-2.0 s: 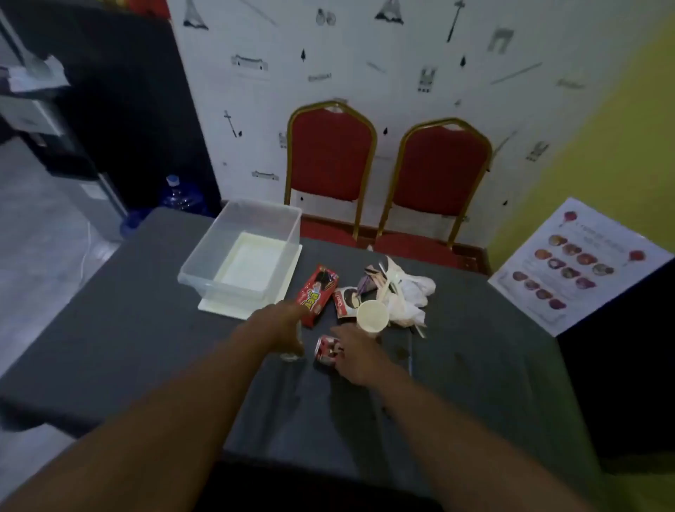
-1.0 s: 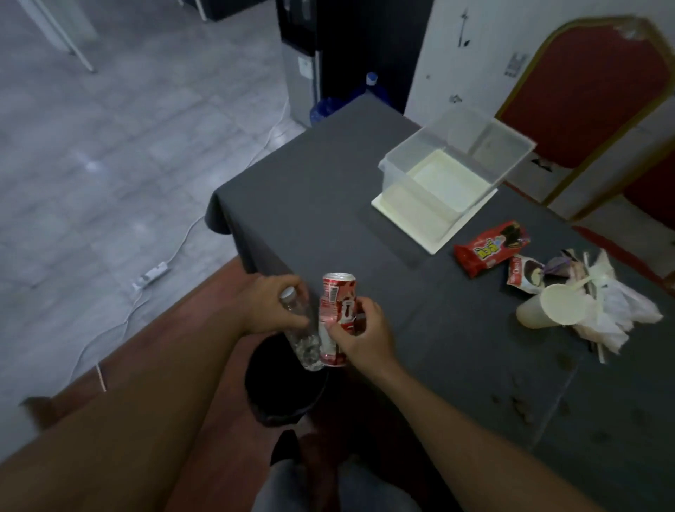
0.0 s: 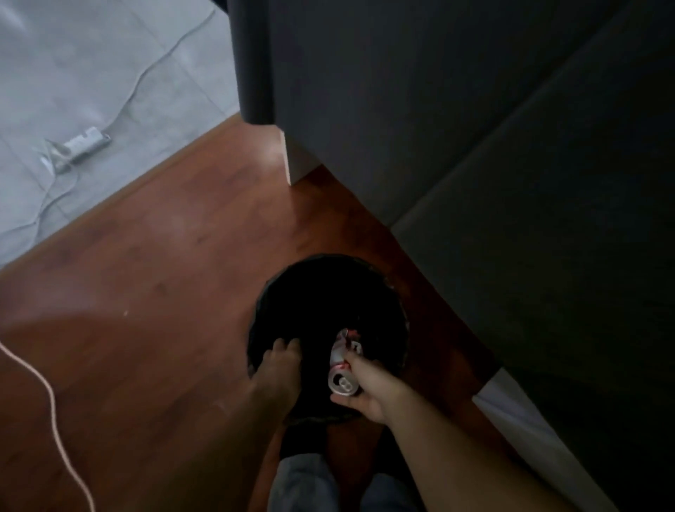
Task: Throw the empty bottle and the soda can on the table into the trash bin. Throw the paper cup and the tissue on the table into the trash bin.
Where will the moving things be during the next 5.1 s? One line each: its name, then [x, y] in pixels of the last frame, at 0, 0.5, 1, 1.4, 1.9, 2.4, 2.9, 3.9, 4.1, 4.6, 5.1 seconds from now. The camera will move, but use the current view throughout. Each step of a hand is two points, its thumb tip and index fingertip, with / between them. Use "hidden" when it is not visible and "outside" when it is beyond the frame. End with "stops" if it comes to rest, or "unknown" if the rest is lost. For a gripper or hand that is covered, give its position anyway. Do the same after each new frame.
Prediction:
clear empty bottle: [365, 304] [319, 302] stops
red soda can: [345, 362] [331, 352] [331, 352] hidden hidden hidden hidden hidden hidden hidden hidden
white paper cup: hidden hidden hidden hidden hidden outside hidden hidden [584, 289] [299, 355] [309, 330]
crumpled tissues with plastic fork: outside outside outside outside outside outside outside hidden hidden [374, 382] [348, 364]
left hand: [292, 368]/[295, 341] [314, 366]/[321, 337] outside unknown
right hand: [338, 350]/[341, 359] [366, 354]/[365, 352] outside unknown

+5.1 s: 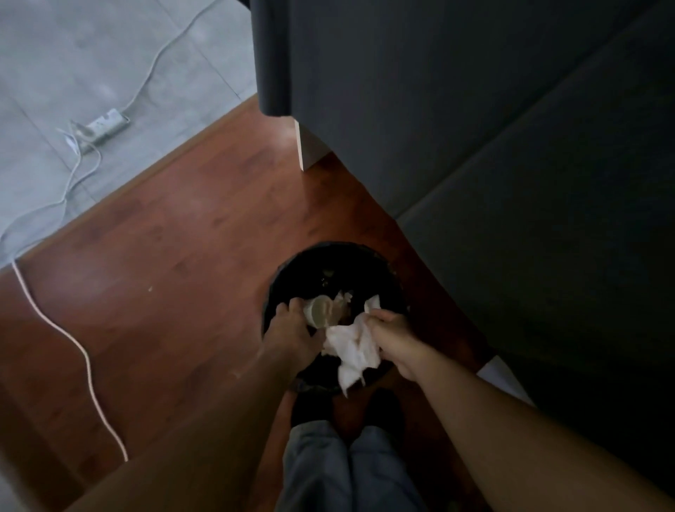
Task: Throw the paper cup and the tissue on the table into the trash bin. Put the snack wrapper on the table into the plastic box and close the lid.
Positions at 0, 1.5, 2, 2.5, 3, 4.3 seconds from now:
crumpled tissues with plastic fork: [353, 343] [475, 346] [475, 346] [475, 346] [475, 346] hidden

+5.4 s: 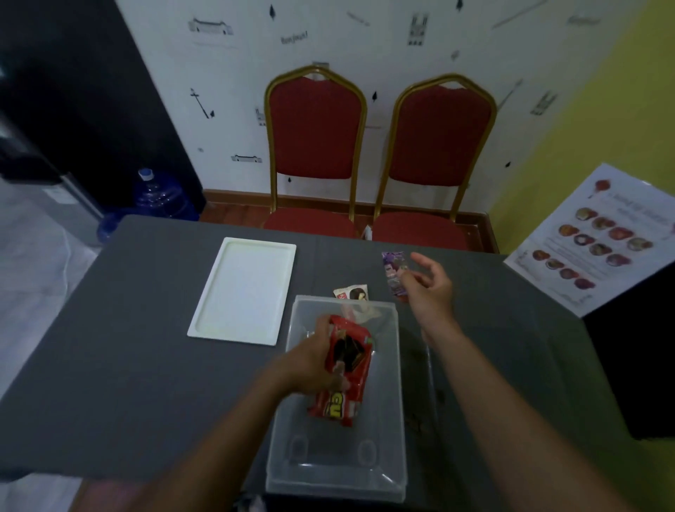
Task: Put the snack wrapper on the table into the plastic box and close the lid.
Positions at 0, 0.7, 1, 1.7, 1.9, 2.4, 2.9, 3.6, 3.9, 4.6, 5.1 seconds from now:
white rectangular lid: [245, 289] [245, 289] [245, 289] [245, 289] [245, 289] [245, 289] [245, 289] [245, 289] [245, 289] [245, 289] [232, 295]
red snack packet: [343, 369] [317, 363] [320, 358] [321, 368] stops
small purple snack wrapper: [395, 273] [355, 314] [346, 339] [349, 340] stops
white and red snack packet: [354, 301] [354, 301] [354, 301] [354, 301] [354, 301] [348, 299] [345, 271] [344, 377] [353, 373] [312, 367] [312, 367]
left hand: [344, 384]/[334, 322] [330, 392]/[330, 350] [334, 385]/[326, 345] [320, 344]/[311, 300] [324, 343]/[310, 298] [315, 344]/[306, 293] [312, 340]/[307, 293] [304, 345]/[307, 297] [299, 347]/[306, 295] [207, 314]/[205, 306] [189, 306]/[179, 315]
right hand: [400, 273]/[413, 255] [364, 325]/[361, 305] [350, 343]/[348, 322] [345, 347]/[347, 339] [347, 342]/[350, 333] [350, 293]/[359, 285] [342, 277]/[347, 265] [351, 375]/[361, 343] [346, 408]/[348, 365] [228, 324]/[262, 301] [243, 308]/[269, 308]

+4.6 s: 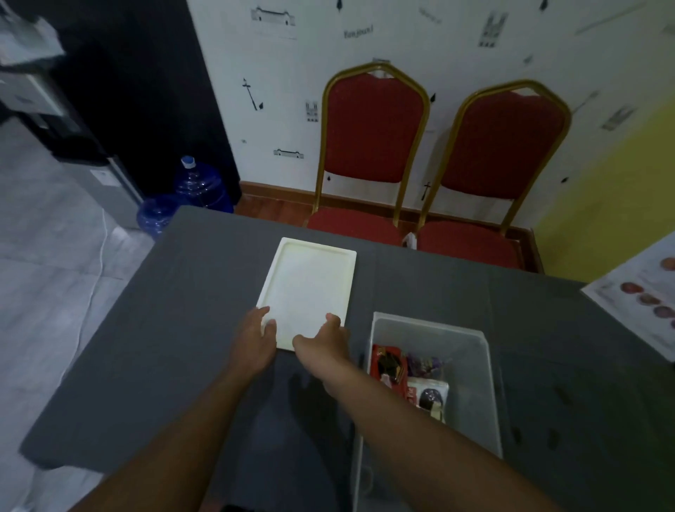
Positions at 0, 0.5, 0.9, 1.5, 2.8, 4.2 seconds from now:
clear plastic box: [428, 417] [428, 417] [428, 417] [428, 417] [428, 417] [415, 434]
white rectangular lid: [307, 293] [293, 302] [318, 272] [423, 421] [416, 424] [417, 415]
left hand: [270, 321]/[265, 311] [250, 310]/[236, 317] [262, 275]/[264, 295] [370, 433]/[363, 403] [386, 307]/[387, 330] [348, 406]/[359, 410]
right hand: [299, 337]/[330, 313] [314, 320]/[334, 320] [359, 276]/[364, 277] [496, 449]/[491, 435] [477, 326]/[457, 339] [484, 433]/[470, 412]

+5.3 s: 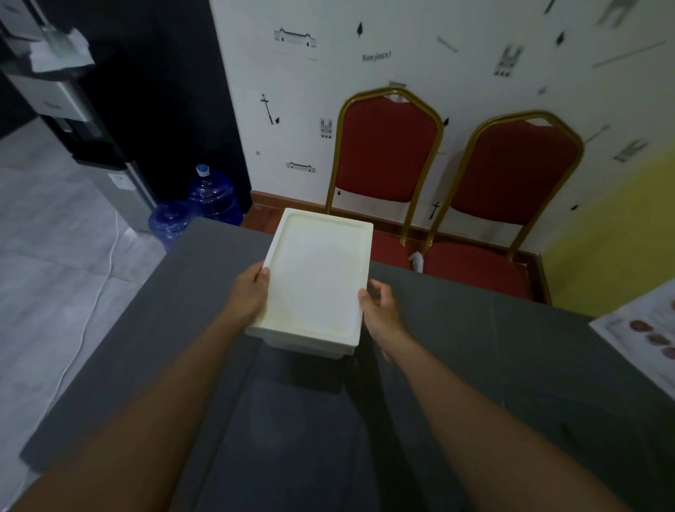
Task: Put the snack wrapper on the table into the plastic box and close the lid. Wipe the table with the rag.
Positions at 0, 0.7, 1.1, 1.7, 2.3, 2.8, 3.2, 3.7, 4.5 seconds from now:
blue rag: outside outside outside outside outside [339, 509] [334, 503] outside outside
left hand: [267, 266]/[266, 263] outside outside outside outside outside outside outside outside
right hand: [364, 290]/[367, 281] outside outside outside outside outside outside outside outside

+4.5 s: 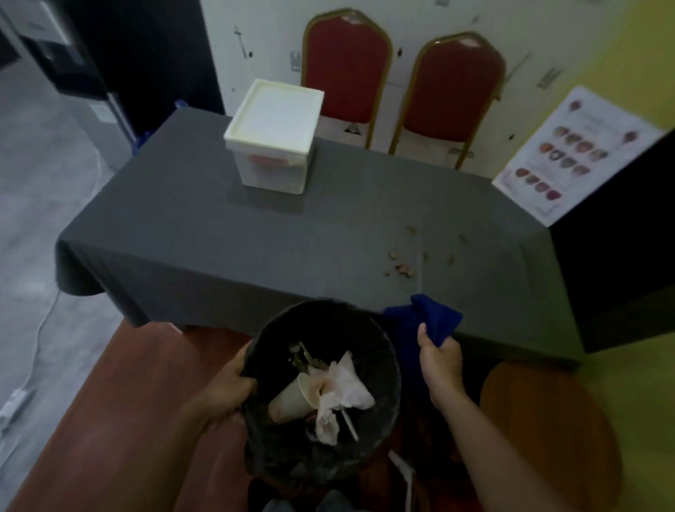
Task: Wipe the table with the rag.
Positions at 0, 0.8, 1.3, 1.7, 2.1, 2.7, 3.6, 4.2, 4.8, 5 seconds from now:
blue rag: [422, 327] [398, 266] [416, 258] [376, 287] [358, 316] [373, 275] [270, 339] [239, 355] [233, 360] [215, 362]
black lined trash bin: [322, 389] [339, 377] [339, 376] [342, 373] [339, 376] [333, 378] [217, 391] [211, 390] [212, 391] [200, 386]
left hand: [252, 397]/[268, 339] [286, 369]/[295, 333] [283, 365]/[298, 332] [288, 362]/[300, 326] [283, 365]/[296, 326] [276, 370]/[289, 331] [158, 436]/[143, 405] [175, 422]/[176, 413] [192, 419]/[177, 413] [208, 392]/[193, 388]
right hand: [427, 323]/[418, 335] [382, 281]/[378, 282] [428, 250]/[426, 259] [383, 318]/[373, 291] [378, 314]/[367, 295] [377, 276]/[370, 269] [289, 344]/[283, 327] [247, 356]/[254, 349] [247, 362]/[245, 356] [232, 362]/[230, 353]

